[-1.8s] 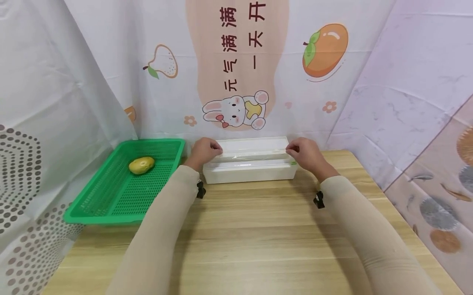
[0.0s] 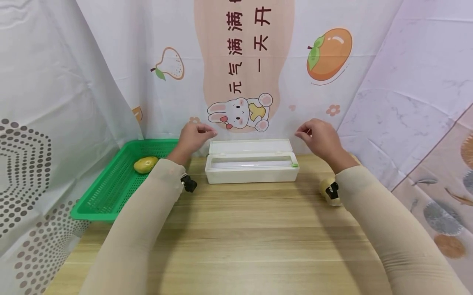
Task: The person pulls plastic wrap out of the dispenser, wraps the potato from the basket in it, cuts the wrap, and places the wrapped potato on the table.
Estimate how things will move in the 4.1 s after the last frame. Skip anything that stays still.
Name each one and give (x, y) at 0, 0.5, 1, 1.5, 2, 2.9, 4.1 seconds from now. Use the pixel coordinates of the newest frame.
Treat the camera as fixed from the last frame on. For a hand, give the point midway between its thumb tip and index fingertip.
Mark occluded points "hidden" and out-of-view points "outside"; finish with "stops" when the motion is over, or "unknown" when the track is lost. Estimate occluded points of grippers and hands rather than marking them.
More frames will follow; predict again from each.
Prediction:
clear plastic wrap sheet: (254, 150) (254, 146) (252, 143) (252, 140) (252, 137) (254, 133) (256, 138)
left hand: (213, 133) (210, 128) (207, 122) (206, 114) (205, 106) (201, 100) (191, 111)
right hand: (297, 135) (298, 126) (298, 119) (300, 111) (302, 102) (309, 96) (329, 110)

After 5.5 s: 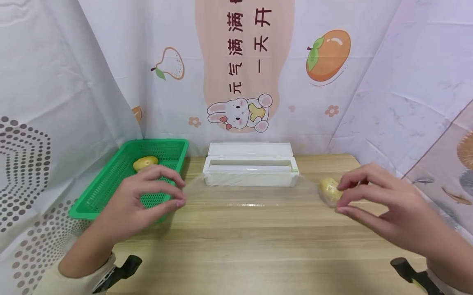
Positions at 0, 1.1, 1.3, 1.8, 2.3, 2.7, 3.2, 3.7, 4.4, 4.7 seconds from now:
clear plastic wrap sheet: (253, 188) (250, 220) stops
left hand: (179, 206) (199, 272) (201, 270) (203, 261) (207, 251) (203, 252) (198, 258) (206, 235) (197, 236) (195, 238)
right hand: (341, 214) (307, 279) (304, 276) (300, 268) (286, 230) (284, 224) stops

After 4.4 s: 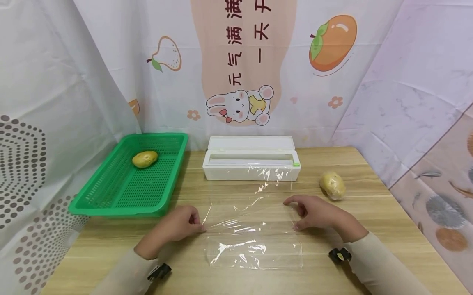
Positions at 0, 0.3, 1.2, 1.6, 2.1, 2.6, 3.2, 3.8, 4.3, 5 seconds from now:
yellow potato: (145, 159) (145, 159) (145, 159) (145, 159) (145, 159) (145, 159) (146, 157) (148, 159) (147, 158) (148, 144)
left hand: (197, 231) (196, 233) (171, 174) (153, 146) (142, 132) (136, 141) (135, 151) (139, 160) (142, 161) (140, 142)

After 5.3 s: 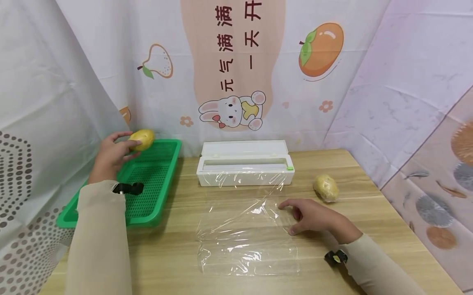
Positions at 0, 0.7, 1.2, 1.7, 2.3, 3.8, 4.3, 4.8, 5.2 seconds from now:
yellow potato: (141, 140) (130, 123) (144, 138) (165, 146) (201, 160) (249, 211) (252, 223) stops
left hand: (133, 136) (114, 125) (127, 140) (151, 147) (189, 161) (242, 211) (245, 222) stops

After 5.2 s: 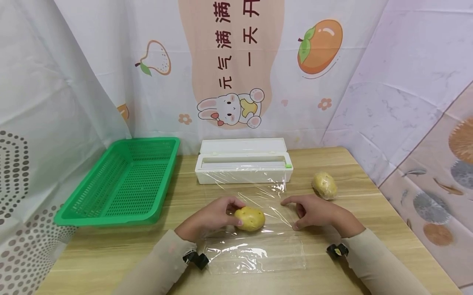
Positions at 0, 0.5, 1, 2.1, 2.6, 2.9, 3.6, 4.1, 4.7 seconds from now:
clear plastic wrap sheet: (250, 219) (250, 219) (250, 219) (250, 219) (249, 220) (249, 220) (247, 212) (247, 204) (247, 201)
left hand: (242, 219) (242, 220) (240, 216) (210, 271) (204, 276) (205, 273) (205, 248) (206, 225) (206, 214)
right hand: (288, 218) (288, 218) (288, 218) (295, 250) (298, 268) (299, 264) (297, 240) (297, 220) (297, 213)

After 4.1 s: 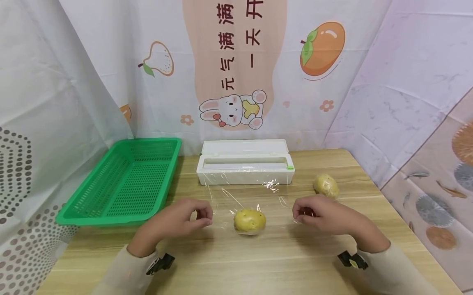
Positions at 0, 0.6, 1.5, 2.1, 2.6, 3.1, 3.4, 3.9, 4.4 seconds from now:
left hand: (208, 226) (208, 215) (208, 212) (208, 216) (210, 224) (210, 223) (210, 225) (211, 224) (217, 222)
right hand: (299, 222) (299, 214) (293, 210) (287, 212) (286, 218) (286, 222) (289, 222) (289, 222) (282, 219)

